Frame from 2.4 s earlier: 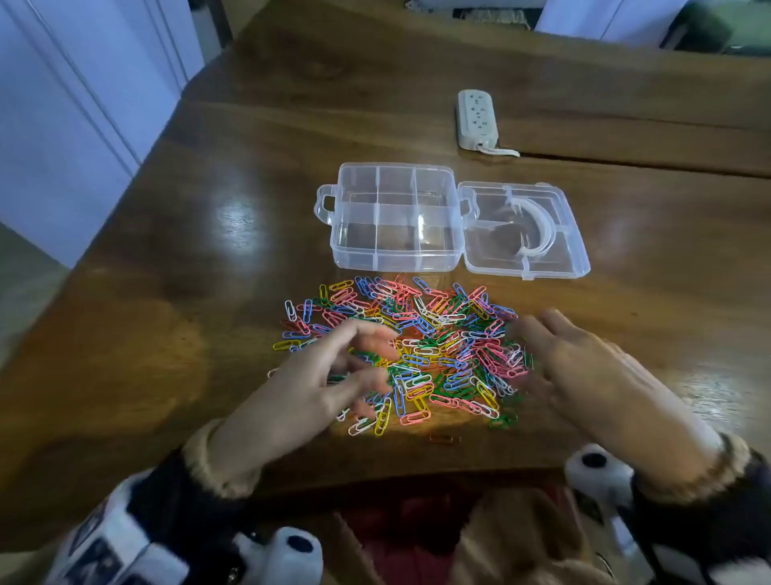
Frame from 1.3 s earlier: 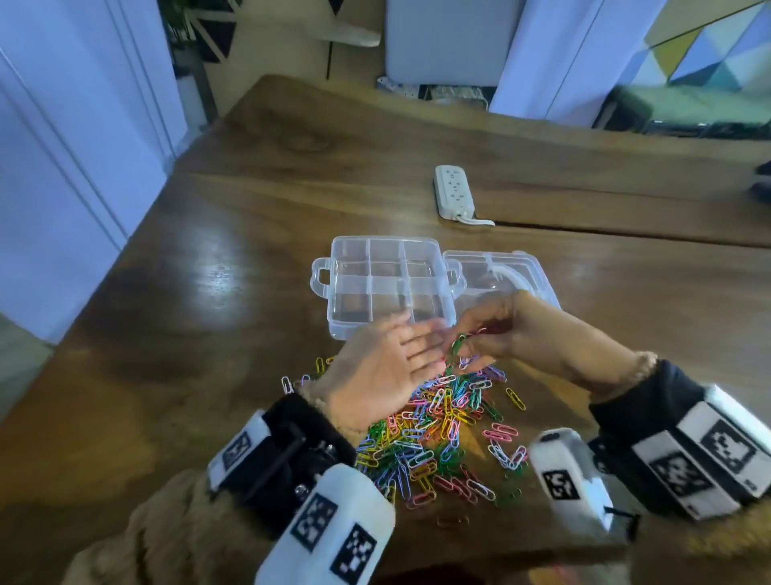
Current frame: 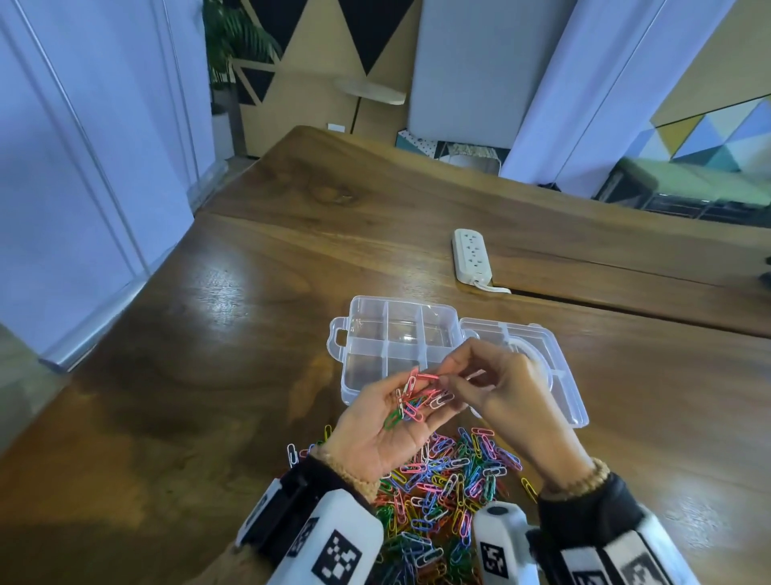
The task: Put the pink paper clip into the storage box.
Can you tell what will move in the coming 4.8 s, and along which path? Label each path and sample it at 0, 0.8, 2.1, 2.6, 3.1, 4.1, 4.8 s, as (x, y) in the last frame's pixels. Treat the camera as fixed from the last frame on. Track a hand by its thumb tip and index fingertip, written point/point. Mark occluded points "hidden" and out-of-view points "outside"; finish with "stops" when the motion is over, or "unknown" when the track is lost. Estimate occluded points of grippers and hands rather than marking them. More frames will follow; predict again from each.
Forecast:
right hand: (441, 380)/(440, 378) (421, 386)/(422, 375) (441, 389)/(449, 384) (447, 374)/(438, 367) (448, 380)/(450, 377) (431, 374)/(434, 375) (447, 374)/(444, 372)

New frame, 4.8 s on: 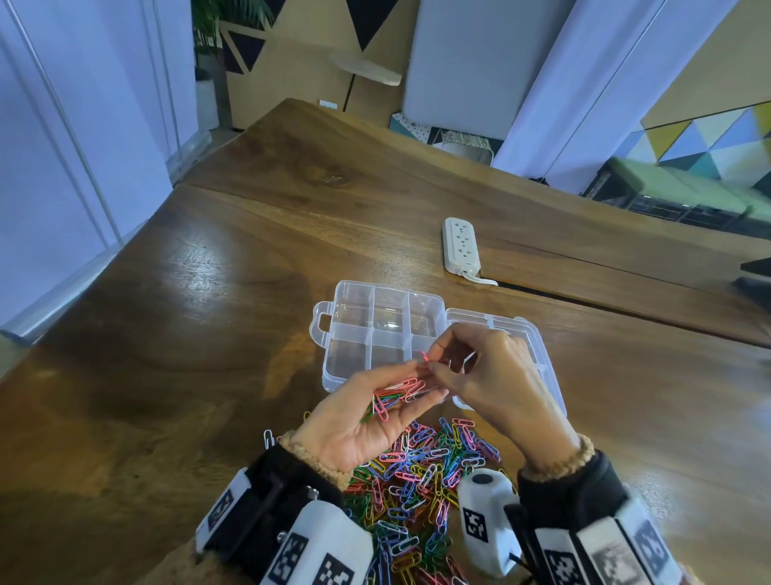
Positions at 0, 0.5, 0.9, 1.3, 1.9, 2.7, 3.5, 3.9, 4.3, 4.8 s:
handful of colored paper clips: (396, 396) (398, 397) (404, 399) (401, 396) (386, 392) (371, 384) (377, 387) (382, 388) (389, 388) (399, 399)
pink paper clip: (425, 357) (427, 355) (430, 353) (423, 357) (445, 352) (421, 383) hidden hidden hidden hidden
left hand: (422, 368)/(441, 372) (425, 368)/(440, 373) (426, 373)/(446, 370) (419, 374)/(437, 371) (414, 360)/(433, 357) (393, 347)/(416, 339) (383, 335)/(401, 364) (396, 345)/(399, 359) (405, 347)/(421, 363) (413, 359)/(454, 374)
right hand: (432, 366)/(430, 364) (430, 364)/(430, 363) (431, 361)/(432, 360) (422, 360)/(421, 356) (437, 365)/(444, 363) (453, 347)/(435, 350) (391, 381)/(389, 373) (406, 382)/(393, 375) (402, 384)/(392, 378) (404, 375)/(407, 368)

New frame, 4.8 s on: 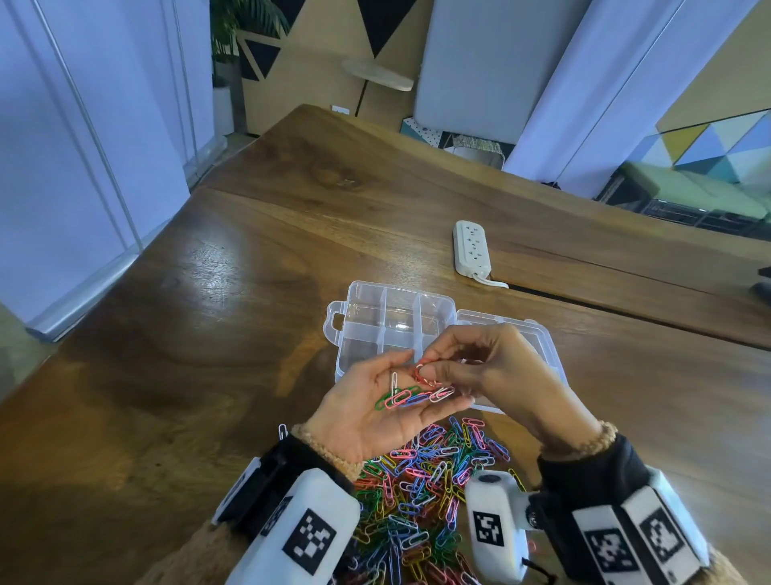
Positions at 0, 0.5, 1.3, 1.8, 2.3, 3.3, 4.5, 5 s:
handful of colored paper clips: (411, 394) (400, 395) (405, 395) (407, 395) (408, 395) (407, 386) (355, 358) (364, 374)
red paper clips: (423, 373) (414, 374) hidden hidden (412, 374) (430, 337) hidden hidden
pink paper clip: hidden hidden hidden hidden hidden hidden (366, 343) (375, 357)
left hand: (425, 357)/(465, 371) (421, 357)/(457, 365) (420, 354)/(450, 367) (416, 352)/(442, 363) (417, 353)/(447, 357) (410, 346)/(463, 369) (330, 309)/(396, 346) (359, 309)/(418, 345)
right hand: (416, 372)/(419, 365) (413, 383)/(408, 376) (419, 374)/(393, 371) (420, 368)/(403, 370) (418, 369)/(405, 369) (433, 339)/(427, 337) (398, 335)/(387, 326) (390, 357)/(384, 349)

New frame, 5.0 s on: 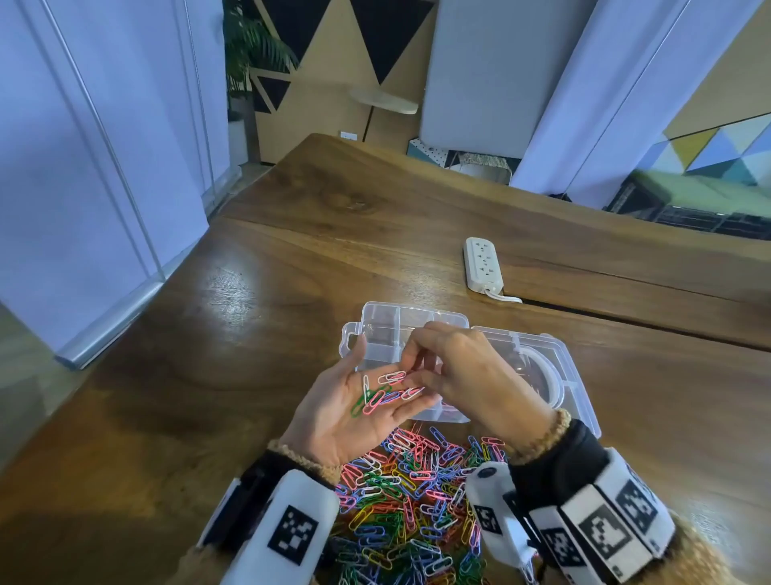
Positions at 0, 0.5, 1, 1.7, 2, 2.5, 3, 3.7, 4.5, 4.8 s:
handful of colored paper clips: (381, 394) (383, 394) (389, 399) (389, 406) (391, 403) (392, 406) (391, 406) (364, 385) (380, 394) (380, 398)
pink paper clip: (392, 378) (402, 374) (414, 369) hidden hidden hidden hidden (461, 357) hidden hidden
pink paper clip: hidden hidden hidden hidden hidden hidden hidden (361, 392) (382, 398) (382, 404)
left hand: (374, 330)/(433, 364) (397, 362)/(431, 369) (404, 366)/(440, 376) (408, 366)/(439, 381) (409, 363)/(451, 382) (410, 364)/(447, 381) (414, 366)/(417, 387) (375, 350)/(414, 352) (364, 337)/(427, 357) (374, 340)/(433, 366)
right hand: (406, 377)/(400, 369) (425, 362)/(409, 368) (420, 373)/(422, 375) (420, 406)/(416, 400) (421, 395)/(422, 400) (427, 396)/(434, 402) (412, 403)/(417, 407) (465, 359)/(461, 353) (399, 392)/(397, 390) (413, 394)/(401, 396)

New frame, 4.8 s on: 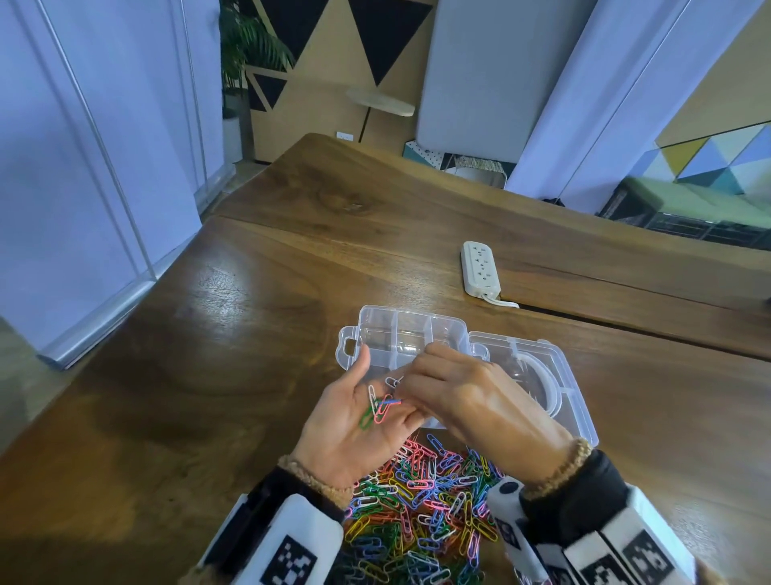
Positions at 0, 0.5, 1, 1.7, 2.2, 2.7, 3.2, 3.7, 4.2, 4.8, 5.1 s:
handful of colored paper clips: (378, 405) (384, 413) (381, 419) (386, 417) (383, 412) (377, 408) (334, 384) (321, 378) (332, 379) (348, 394) (345, 396)
pink paper clip: (381, 411) (385, 412) (385, 421) (392, 416) (442, 366) (454, 354) (450, 394) hidden hidden hidden hidden
white paper clips: hidden hidden hidden hidden (387, 403) (381, 398) (338, 373) (324, 368) (333, 368) (352, 361) (349, 368)
green paper clips: hidden hidden hidden hidden (370, 422) (362, 419) (321, 395) (309, 390) (320, 392) (341, 399) (339, 399)
blue paper clip: hidden hidden hidden (394, 428) (388, 424) (380, 419) (340, 394) (326, 388) (338, 388) (355, 397) (351, 398)
left hand: (373, 345)/(433, 373) (380, 347)/(436, 370) (375, 354)/(392, 386) (389, 351)/(431, 374) (390, 358)/(447, 381) (387, 348)/(436, 372) (336, 333)/(389, 346) (320, 320)/(381, 332) (311, 326)/(380, 343) (332, 331)/(395, 347) (333, 326)/(390, 345)
right hand: (413, 402)/(400, 404) (405, 408)/(386, 398) (393, 418)/(387, 411) (394, 417)/(394, 406) (444, 372)/(437, 360) (456, 365)/(453, 355) (463, 369)/(464, 369) (385, 366)/(381, 358) (361, 343)/(357, 341) (358, 355)/(358, 357) (351, 361)/(361, 354)

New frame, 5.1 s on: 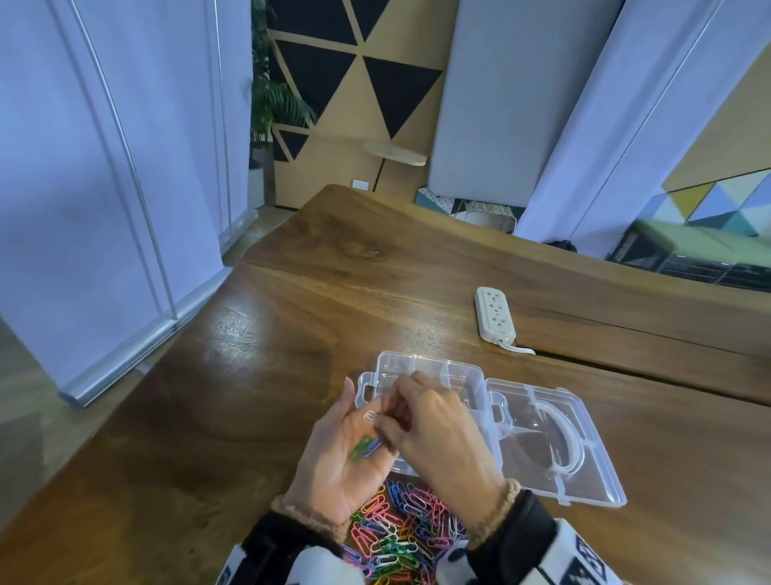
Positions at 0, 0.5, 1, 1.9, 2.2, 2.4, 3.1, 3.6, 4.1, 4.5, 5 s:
handful of colored paper clips: (365, 445) (359, 443) (367, 445) (401, 471) (368, 456) (335, 411) (367, 421) (365, 429) hidden hidden hidden
white paper clips: (371, 417) (427, 347) (465, 398) stops
green paper clips: (359, 447) (350, 445) (358, 447) (391, 470) (355, 456) (327, 414) (358, 424) (361, 429) (393, 442) stops
blue paper clip: (371, 447) (366, 441) (374, 445) (409, 475) (376, 454) (342, 408) (375, 419) (370, 429) hidden hidden hidden
left hand: (354, 374)/(409, 393) (341, 366)/(399, 385) (356, 373)/(414, 393) (407, 391)/(457, 412) (381, 382)/(424, 390) (341, 351)/(385, 349) (332, 363)/(408, 376) (352, 366)/(420, 387) (303, 370)/(337, 345) (302, 369)/(335, 345) (329, 371)/(354, 352)
right hand: (373, 410)/(383, 403) (423, 352)/(431, 351) (462, 354)/(457, 357) (445, 403)/(399, 410) (444, 398)/(431, 399) (476, 371)/(458, 375) (394, 395)/(384, 390) (376, 425)/(374, 419) (400, 416)/(391, 415) (442, 373)/(433, 376) (458, 508)/(451, 490)

